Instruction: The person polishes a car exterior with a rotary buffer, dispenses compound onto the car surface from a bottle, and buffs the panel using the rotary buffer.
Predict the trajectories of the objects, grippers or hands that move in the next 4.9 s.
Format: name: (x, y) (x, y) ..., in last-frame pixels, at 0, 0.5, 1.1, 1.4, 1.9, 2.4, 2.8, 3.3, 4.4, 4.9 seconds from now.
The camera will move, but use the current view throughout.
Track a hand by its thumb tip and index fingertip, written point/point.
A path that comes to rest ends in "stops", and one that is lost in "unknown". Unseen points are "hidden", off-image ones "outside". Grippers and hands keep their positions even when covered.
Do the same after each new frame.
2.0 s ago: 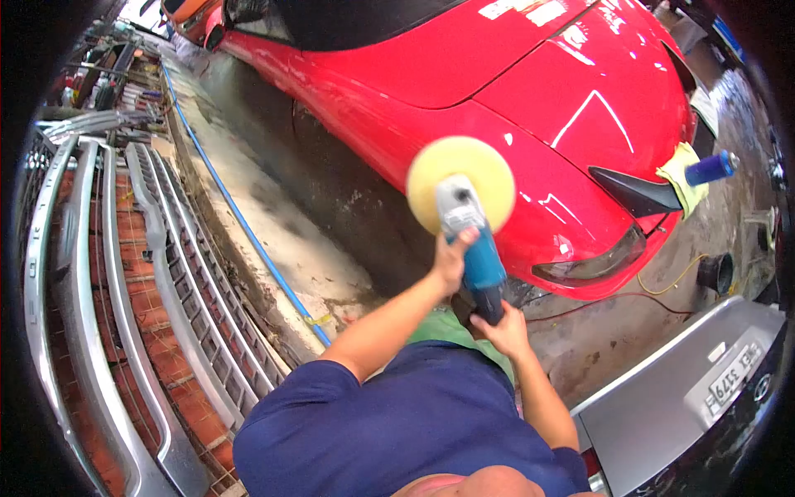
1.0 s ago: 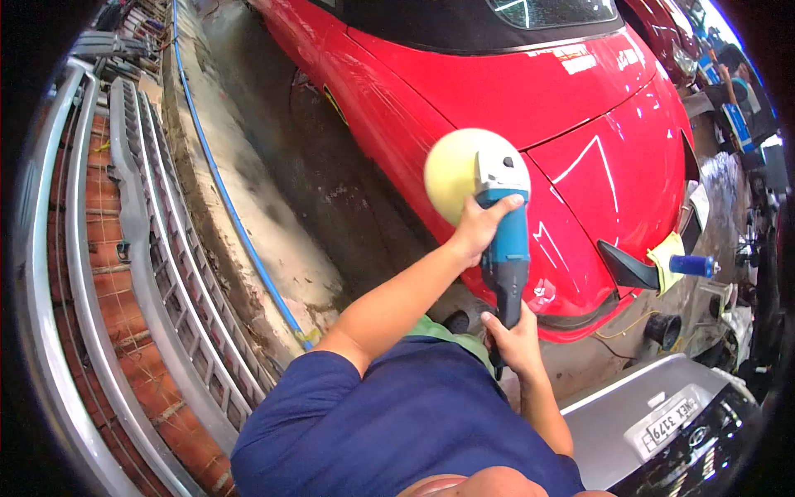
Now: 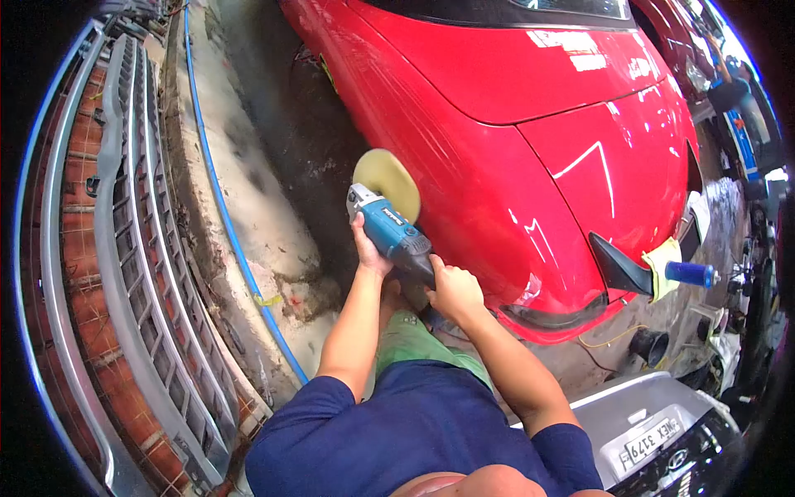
blue rotary buffer with yellow pad: (384, 220) (394, 209) (456, 254) (472, 228) (429, 238) (548, 288) (584, 340) (449, 227) (445, 266) (470, 308)
left hand: (355, 212)/(389, 205) (372, 200)/(401, 197) (451, 252)/(463, 248) (473, 222)/(474, 212) (409, 228)/(435, 229) (566, 283)/(551, 266) (593, 346)/(578, 317) (436, 212)/(442, 208) (446, 270)/(443, 256) (467, 311)/(469, 304)
right hand: (431, 295)/(436, 258) (436, 295)/(448, 265) (475, 335)/(489, 317) (478, 316)/(488, 308) (455, 323)/(469, 298) (509, 371)/(509, 358) (532, 397)/(528, 395) (459, 310)/(472, 296) (458, 338)/(466, 317) (489, 372)/(497, 351)

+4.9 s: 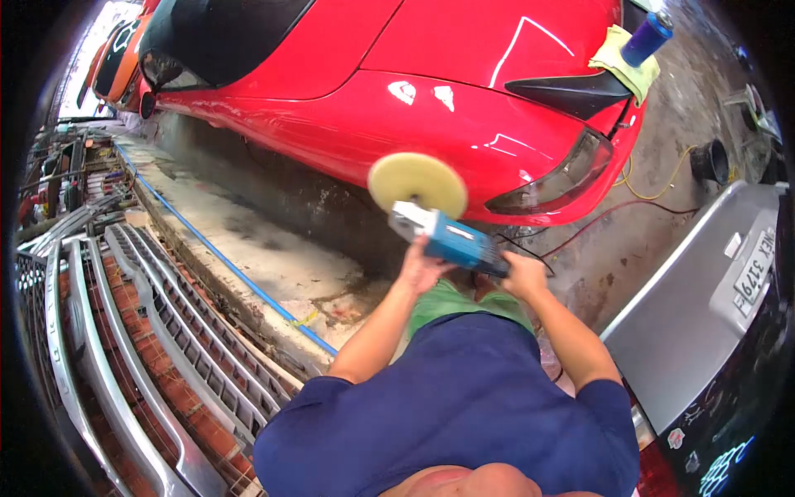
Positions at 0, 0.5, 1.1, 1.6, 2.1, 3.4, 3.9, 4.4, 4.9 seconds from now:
blue rotary buffer with yellow pad: (439, 230) (452, 243) (355, 185) (526, 224) (311, 170) (316, 153) (486, 186) (498, 194) (319, 176)
left hand: (419, 234)/(441, 227) (439, 237)/(448, 237) (329, 182)/(354, 171) (547, 230)/(516, 208) (279, 162)/(308, 150) (287, 130)/(310, 123) (503, 174)/(498, 172) (512, 191)/(503, 182) (296, 166)/(311, 165)
right hand: (506, 279)/(502, 254) (516, 295)/(514, 273) (424, 245)/(427, 222) (515, 303)/(520, 295) (361, 237)/(374, 207) (354, 236)/(368, 195) (493, 300)/(513, 267) (494, 306)/(498, 291) (382, 237)/(382, 205)

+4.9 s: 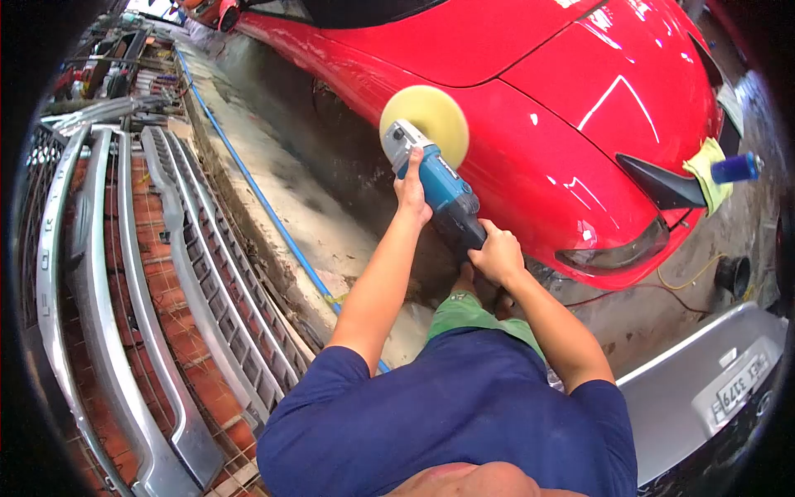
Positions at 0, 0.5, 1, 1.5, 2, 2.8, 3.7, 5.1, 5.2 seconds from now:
blue rotary buffer with yellow pad: (431, 168) (412, 203) (454, 157) (421, 210) (451, 180) (450, 237) (524, 212) (529, 244) (511, 248)
left hand: (417, 149)/(422, 152) (390, 193)/(411, 189) (452, 137)/(455, 142) (398, 204)/(421, 201) (444, 166)/(453, 167) (427, 236)/(447, 228) (523, 207)/(511, 201) (532, 245)/(528, 231) (503, 247)/(507, 237)
right hand: (473, 252)/(480, 221) (465, 263)/(466, 238) (499, 253)/(502, 231) (476, 267)/(476, 239) (504, 264)/(509, 239) (506, 282)/(504, 256) (563, 302)/(566, 289) (563, 317)/(567, 305) (556, 314)/(559, 294)

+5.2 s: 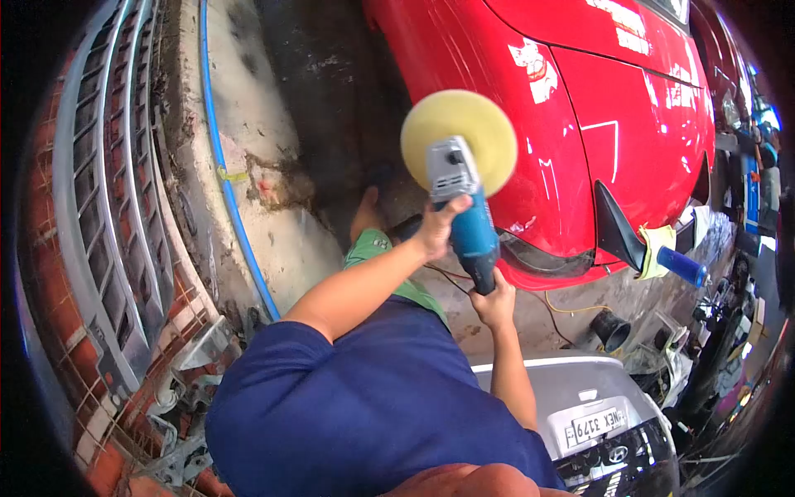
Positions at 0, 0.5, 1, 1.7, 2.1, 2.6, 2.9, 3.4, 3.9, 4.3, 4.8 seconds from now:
blue rotary buffer with yellow pad: (463, 201) (426, 211) (472, 241) (476, 265) (492, 280) (469, 267) (440, 254) (442, 253) (456, 274) (437, 236) (474, 291)
left hand: (468, 199)/(470, 190) (413, 205)/(434, 204) (484, 252)/(485, 234) (489, 285)/(488, 263) (514, 305)/(510, 277) (487, 297)/(485, 271) (450, 275)/(450, 256) (441, 266)/(446, 257) (449, 288)/(457, 282) (432, 246)/(440, 239) (475, 309)/(477, 297)
right hand: (474, 289)/(484, 271) (462, 290)/(468, 263) (471, 317)/(482, 299) (478, 329)/(485, 313) (470, 333)/(481, 318) (456, 320)/(461, 309) (451, 312)/(455, 296) (459, 320)/(465, 303) (472, 342)/(478, 326) (458, 303)/(462, 286) (467, 359)/(479, 341)

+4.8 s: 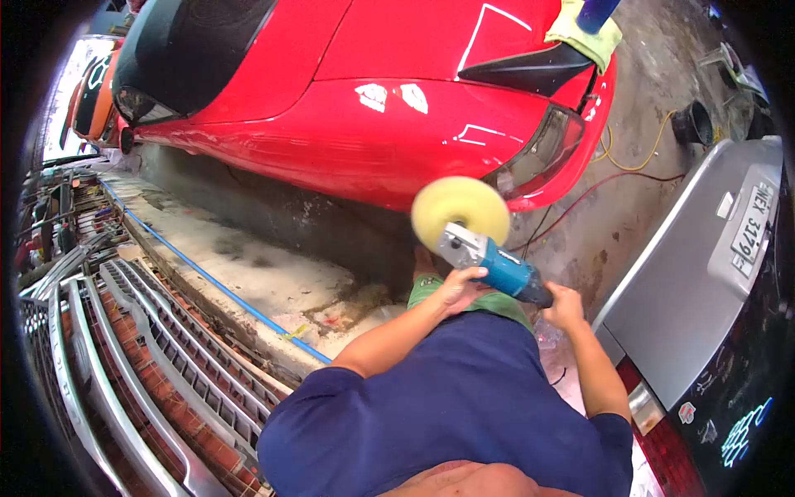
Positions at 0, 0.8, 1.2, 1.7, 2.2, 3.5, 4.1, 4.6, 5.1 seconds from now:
blue rotary buffer with yellow pad: (486, 256) (410, 162) (554, 173) (351, 135) (411, 143) (259, 163) (480, 216) (538, 241) (369, 273)
left hand: (484, 272)/(494, 257) (397, 119)/(399, 118) (576, 148)/(559, 148) (342, 95)/(353, 94) (395, 101)/(404, 98) (233, 144)/(264, 136) (489, 216)/(488, 201) (553, 257)/(543, 233) (345, 335)/(365, 248)
right hand: (547, 307)/(544, 284) (433, 251)/(434, 240) (556, 251)/(546, 253) (362, 220)/(370, 211) (427, 234)/(435, 207) (284, 242)/(302, 201) (501, 317)/(515, 285) (525, 332)/(535, 319) (442, 323)/(434, 275)

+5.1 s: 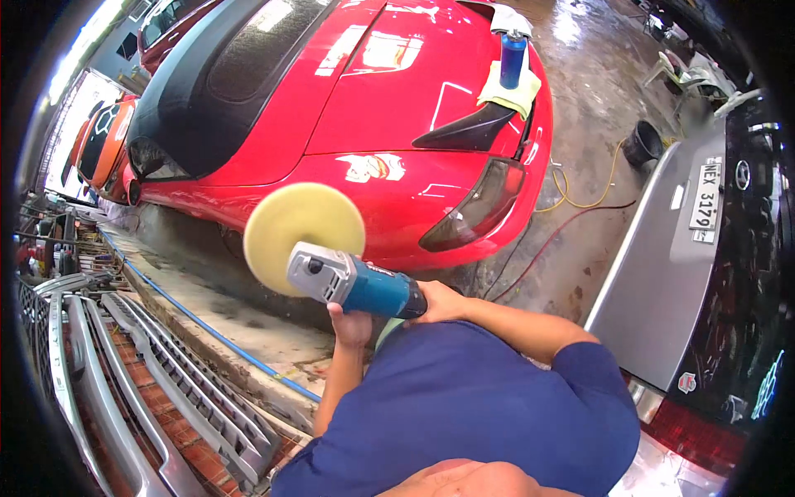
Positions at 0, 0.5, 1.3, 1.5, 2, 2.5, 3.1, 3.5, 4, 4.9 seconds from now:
blue rotary buffer with yellow pad: (345, 280) (319, 280) (407, 324) (418, 322) (424, 331) (410, 337) (326, 208) (293, 194) (284, 194) (362, 335)
left hand: (325, 310)/(342, 259) (321, 317)/(331, 256) (420, 335)/(412, 303) (471, 357)/(421, 293) (440, 313)/(459, 286) (412, 341)/(426, 299) (309, 203)/(338, 199) (271, 187)/(301, 184) (258, 184)/(286, 183) (400, 383)/(349, 309)
right hand: (408, 327)/(399, 291) (392, 325)/(386, 299) (485, 321)/(473, 306) (490, 324)/(464, 310) (498, 335)/(469, 313) (482, 343)/(445, 310) (364, 253)/(372, 225) (310, 224)/(324, 206) (293, 223)/(308, 206) (472, 331)/(444, 323)

